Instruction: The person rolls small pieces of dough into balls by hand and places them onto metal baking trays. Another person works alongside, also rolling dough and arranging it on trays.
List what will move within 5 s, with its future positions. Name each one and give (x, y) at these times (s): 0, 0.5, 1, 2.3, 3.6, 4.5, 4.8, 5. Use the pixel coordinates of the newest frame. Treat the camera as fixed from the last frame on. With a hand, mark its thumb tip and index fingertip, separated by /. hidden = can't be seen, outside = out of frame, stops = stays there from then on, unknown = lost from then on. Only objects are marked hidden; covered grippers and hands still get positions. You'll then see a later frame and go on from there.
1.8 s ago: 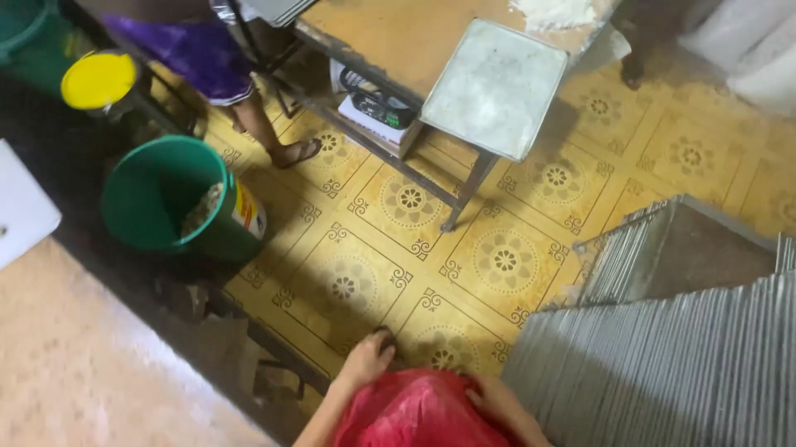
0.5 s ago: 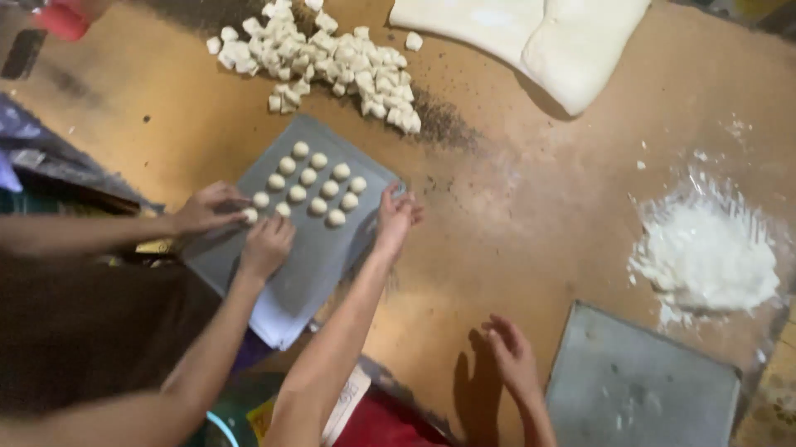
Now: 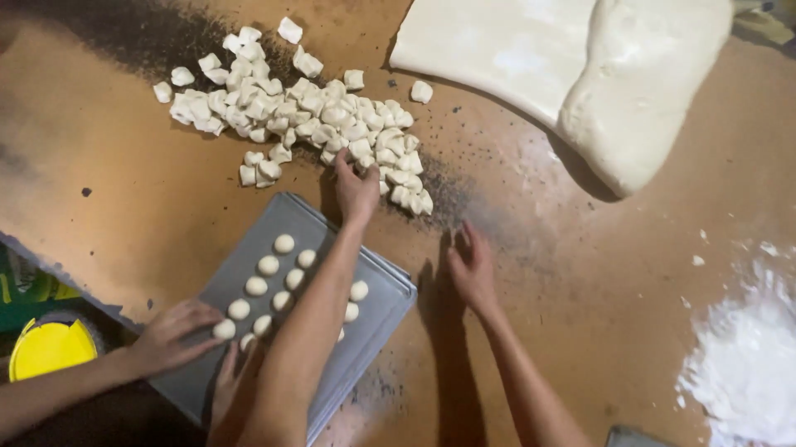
small heap of cut dough pieces: (404, 184) (392, 173) (480, 293) stops
small dough ball: hidden hidden (422, 308) (462, 370) stops
left hand: (376, 168)/(344, 151) (393, 174)/(386, 155) (447, 316)/(445, 298) outside outside outside/(537, 445) outside/(574, 445) outside
right hand: (451, 251)/(465, 220) (398, 180)/(399, 155) (552, 426)/(572, 403) outside outside outside outside outside

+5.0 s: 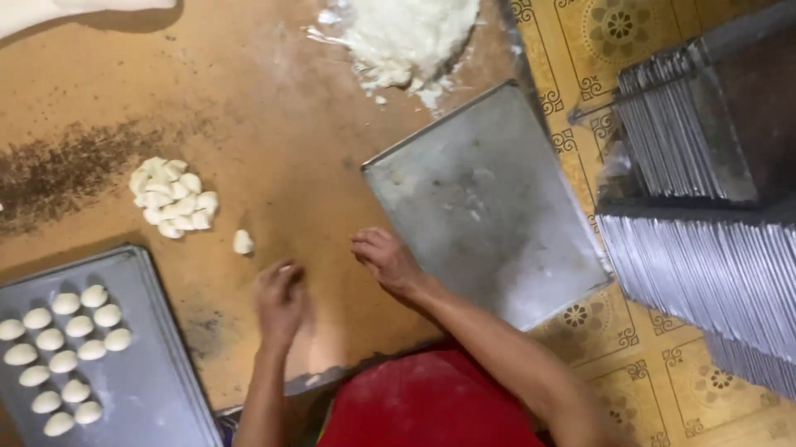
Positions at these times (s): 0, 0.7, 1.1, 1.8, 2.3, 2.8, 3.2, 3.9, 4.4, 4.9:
left hand: (296, 287)/(299, 267) (489, 183)/(477, 152) (265, 279)/(226, 269) (244, 319)/(242, 311) (305, 328)/(311, 313) (263, 351)/(254, 333) (272, 308)/(269, 287) (277, 284)/(268, 261) (259, 236)/(260, 221) (289, 273)/(292, 263)
right hand: (357, 252)/(356, 255) (515, 157)/(517, 137) (317, 265)/(309, 241) (291, 294)/(285, 282) (322, 346)/(316, 322) (368, 326)/(355, 317) (347, 288)/(343, 287) (324, 274)/(325, 276) (311, 216)/(307, 217) (336, 241)/(332, 241)

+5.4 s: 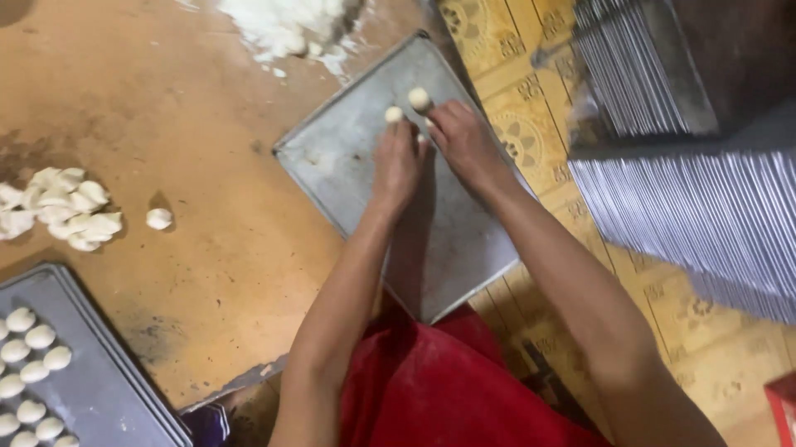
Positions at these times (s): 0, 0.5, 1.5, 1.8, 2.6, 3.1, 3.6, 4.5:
small dough ball: (430, 123) (449, 128) stops
small dough ball: (158, 219) (158, 219) hidden hidden hidden hidden hidden (432, 177)
left hand: (427, 141)/(416, 130) (177, 235)/(141, 226) (189, 432)/(187, 412) (171, 381)/(161, 355) (171, 303)/(152, 289) (175, 268)/(166, 252) (190, 252)/(183, 245) (448, 184)/(440, 167)
right hand: (427, 128)/(427, 117) (247, 257)/(237, 238) (330, 339)/(317, 329) (256, 347)/(282, 358) (251, 270)/(241, 268) (246, 257)/(243, 252) (244, 225)/(237, 224) (469, 161)/(463, 150)

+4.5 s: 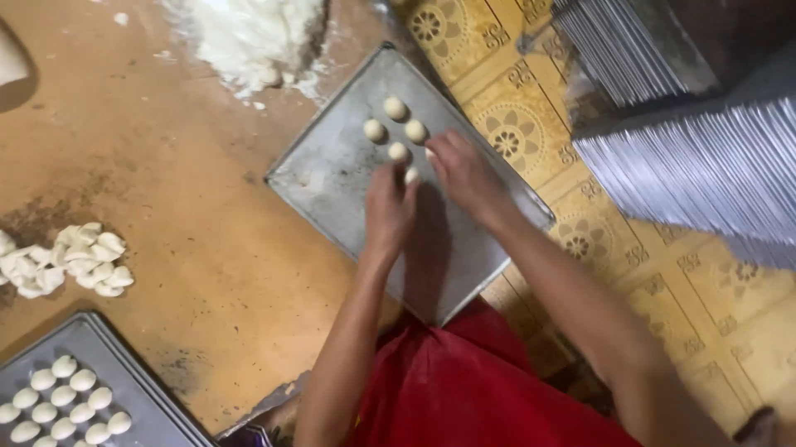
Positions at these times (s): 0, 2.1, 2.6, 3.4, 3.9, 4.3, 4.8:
right hand: (430, 155)/(424, 146) (340, 324)/(310, 312) (303, 290)/(288, 286) (235, 241)/(233, 238) (192, 248)/(195, 250) (185, 225)/(179, 227) (319, 189)/(312, 180)

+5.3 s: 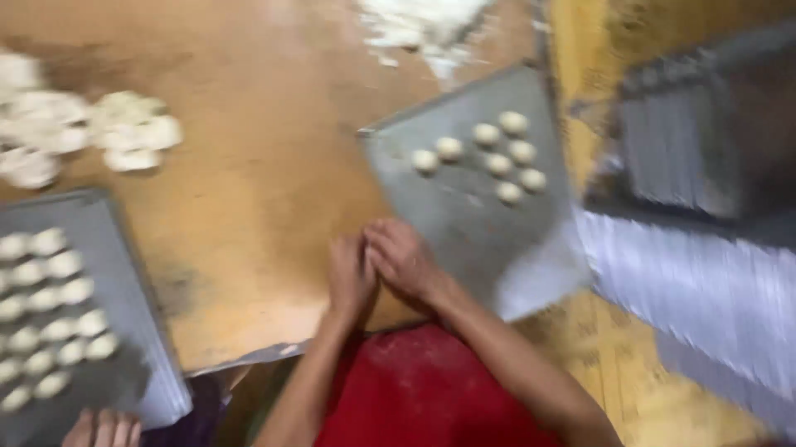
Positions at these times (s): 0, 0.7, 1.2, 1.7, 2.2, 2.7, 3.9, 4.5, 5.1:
small dough ball: hidden hidden (370, 298) hidden hidden hidden (458, 184) (468, 177) (468, 177)
small dough ball: hidden (181, 206) (251, 354) hidden hidden hidden (418, 197) (446, 189) (446, 189)
left hand: (369, 252)/(369, 240) (147, 226)/(137, 226) (239, 375)/(223, 357) (245, 333)/(243, 308) (228, 254)/(214, 234) (225, 179)/(199, 156) (433, 207)/(426, 186) (322, 267)/(317, 251) (9, 131)/(12, 132)
right hand: (365, 251)/(363, 234) (273, 226)/(263, 202) (356, 317)/(348, 306) (357, 326)/(354, 324) (336, 254)/(331, 259) (293, 172)/(289, 172) (468, 193)/(466, 173) (319, 223)/(317, 207) (279, 214)/(273, 191)

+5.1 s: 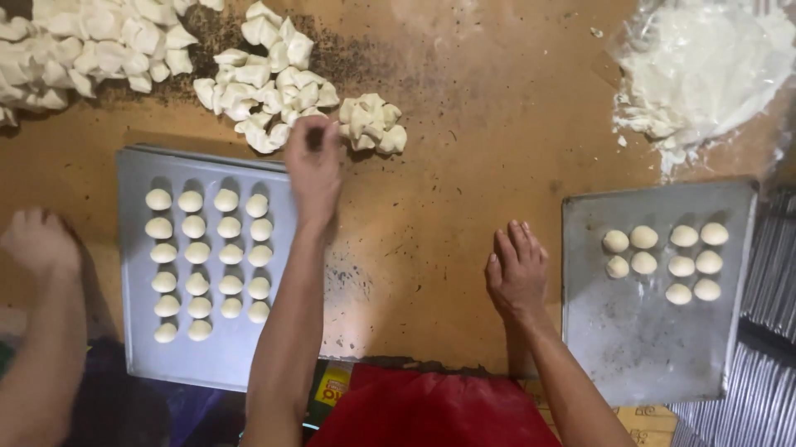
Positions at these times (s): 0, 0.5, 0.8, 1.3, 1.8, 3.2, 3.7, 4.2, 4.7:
cut dough piece: hidden hidden (449, 266) (418, 289) (421, 273) (410, 202) stops
cut dough piece: hidden hidden (434, 275) (408, 307) (406, 304) (388, 204) stops
left hand: (348, 130)/(347, 130) (372, 198)/(360, 196) (446, 313)/(439, 309) (451, 358)/(434, 332) (416, 353)/(418, 344) (440, 332)/(440, 310) (452, 274)/(447, 252) (497, 227)/(493, 200) (495, 233)/(495, 210)
right hand: (494, 255)/(498, 232) (501, 270)/(506, 250) (449, 331)/(459, 302) (442, 360)/(442, 334) (451, 347)/(458, 327) (523, 359)/(524, 361) (529, 297)/(527, 299) (525, 226)/(524, 226) (510, 224)/(510, 232)

